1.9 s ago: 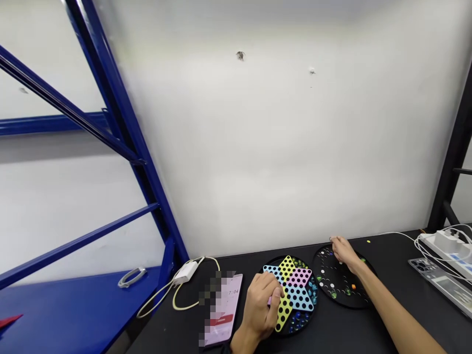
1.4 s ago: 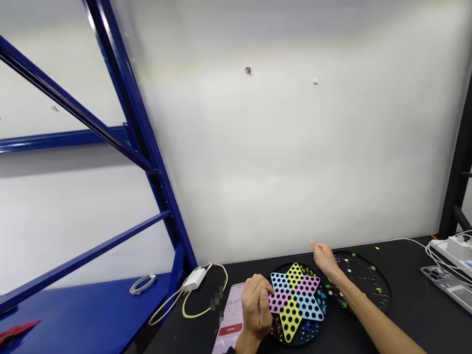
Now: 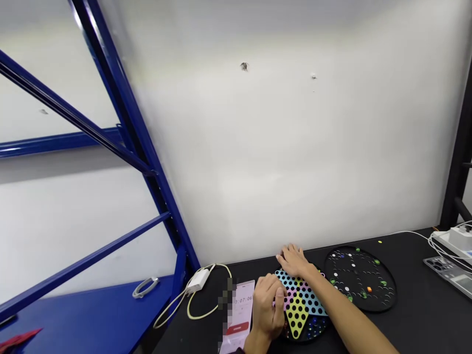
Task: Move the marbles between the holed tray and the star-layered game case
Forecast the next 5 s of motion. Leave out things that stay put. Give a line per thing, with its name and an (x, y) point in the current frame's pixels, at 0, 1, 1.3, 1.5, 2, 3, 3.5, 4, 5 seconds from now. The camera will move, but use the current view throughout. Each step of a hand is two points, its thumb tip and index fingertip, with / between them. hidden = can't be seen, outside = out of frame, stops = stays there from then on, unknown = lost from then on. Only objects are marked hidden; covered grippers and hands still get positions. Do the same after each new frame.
handful of green and orange marbles: (361, 292) (361, 292) (361, 292) (361, 292) (369, 302) (350, 291) (356, 284) (347, 277) (333, 267)
right hand: (279, 255)/(283, 255) (365, 254)/(363, 256) (376, 266)/(382, 273) (373, 282)/(384, 288) (369, 290)/(390, 301) (350, 292)/(349, 292) (351, 279)/(357, 287) unknown

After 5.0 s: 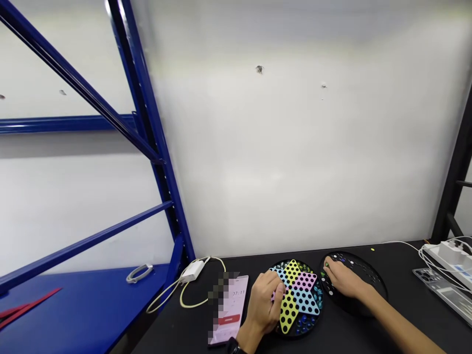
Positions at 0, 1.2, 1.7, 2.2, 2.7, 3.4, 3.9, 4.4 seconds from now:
round holed tray (game lid): (354, 283) (354, 283) (354, 283) (354, 283) (354, 283) (354, 283) (357, 278) (302, 308)
left hand: (279, 282)/(281, 299) (264, 278)/(270, 287) (265, 277)/(270, 285) (251, 272)/(258, 279) (252, 272)/(259, 281) (263, 276)/(268, 281) (268, 282)/(274, 279) (257, 259)/(272, 273)
right hand: (326, 267)/(326, 272) (267, 283)/(264, 279) (270, 293)/(258, 282) (267, 285)/(261, 276) (260, 274)/(266, 286) (284, 262)/(280, 266) (349, 301)/(348, 305) (317, 256)/(312, 264)

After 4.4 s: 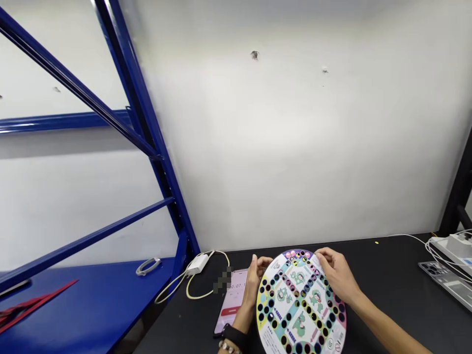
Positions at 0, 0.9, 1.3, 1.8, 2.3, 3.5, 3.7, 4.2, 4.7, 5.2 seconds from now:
round holed tray (game lid): (301, 305) (304, 288) (303, 288) (303, 286) (357, 233) (374, 274) (374, 274) (374, 274) (375, 273) (355, 262)
left hand: (258, 253)/(273, 267) (289, 277)/(281, 261) (286, 277)/(280, 260) (283, 270)/(279, 253) (276, 270)/(279, 263) (281, 278)/(281, 269) stops
right hand: (319, 251)/(314, 258) (309, 274)/(308, 256) (311, 273)/(309, 256) (312, 269)/(314, 251) (359, 243)/(373, 250) (310, 258)/(313, 267) (315, 258)/(318, 272) (318, 255)/(323, 269) (342, 250)/(345, 261) (330, 249)/(328, 256)

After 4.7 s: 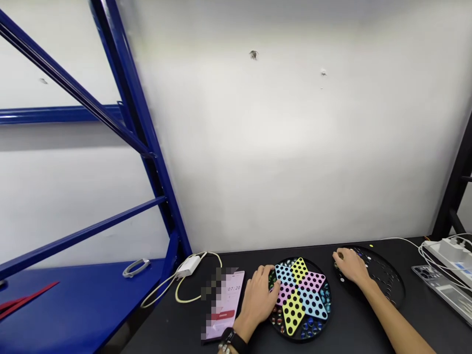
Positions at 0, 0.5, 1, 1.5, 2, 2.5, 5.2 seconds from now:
round holed tray (game lid): (369, 277) (349, 266) stops
right hand: (336, 253)/(340, 264) (325, 253)/(322, 259) (319, 283)/(323, 287) (321, 286)/(323, 290) (321, 287)/(323, 303) (322, 286)/(329, 308) (314, 297)/(323, 322)

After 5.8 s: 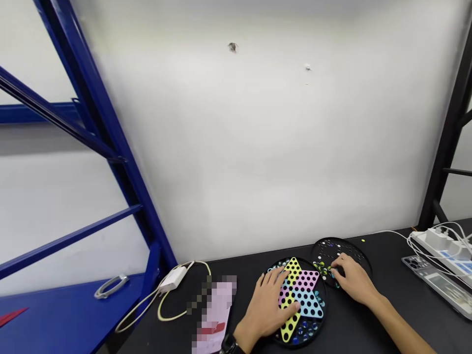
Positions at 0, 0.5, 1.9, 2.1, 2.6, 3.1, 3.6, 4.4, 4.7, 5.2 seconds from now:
round game case with colorful star board: (292, 300) (288, 303) (292, 312) (292, 305) (292, 304) (292, 304) (296, 308) stops
handful of light blue marbles: (333, 270) (350, 275) stops
left hand: (299, 305)/(291, 273) (294, 301)/(283, 278) (278, 286)/(277, 272) (273, 282)/(271, 275) (270, 278)/(270, 281) (270, 279)/(266, 289) (274, 282)/(272, 290) (304, 278)/(302, 293) (301, 285)/(305, 282) (274, 287)/(273, 297)
right hand: (333, 267)/(331, 269) (310, 294)/(310, 296) (305, 317)/(304, 289) (311, 297)/(312, 279) (312, 294)/(313, 286) (312, 294)/(313, 286) (314, 291)/(314, 285) (297, 269)/(292, 296) (305, 266)/(307, 285) (312, 264)/(312, 280)

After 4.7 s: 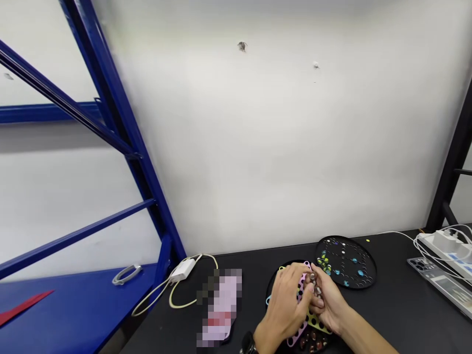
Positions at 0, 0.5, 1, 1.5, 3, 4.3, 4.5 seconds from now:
round game case with colorful star board: (299, 304) (299, 304) (299, 304) (301, 304) (294, 286) stops
handful of clear glass marbles: (316, 286) (322, 285) (317, 290) (340, 262) hidden hidden hidden
left hand: (304, 280)/(308, 277) (277, 281)/(276, 291) (286, 270)/(282, 288) (303, 315)/(295, 279) (268, 285)/(272, 286) (281, 262)/(283, 283) (313, 286)/(314, 295)
right hand: (308, 262)/(310, 281) (314, 261)/(315, 277) (307, 266)/(306, 286) (331, 256)/(339, 270) (308, 289)/(309, 283) (304, 267)/(301, 286) (300, 275)/(300, 301)

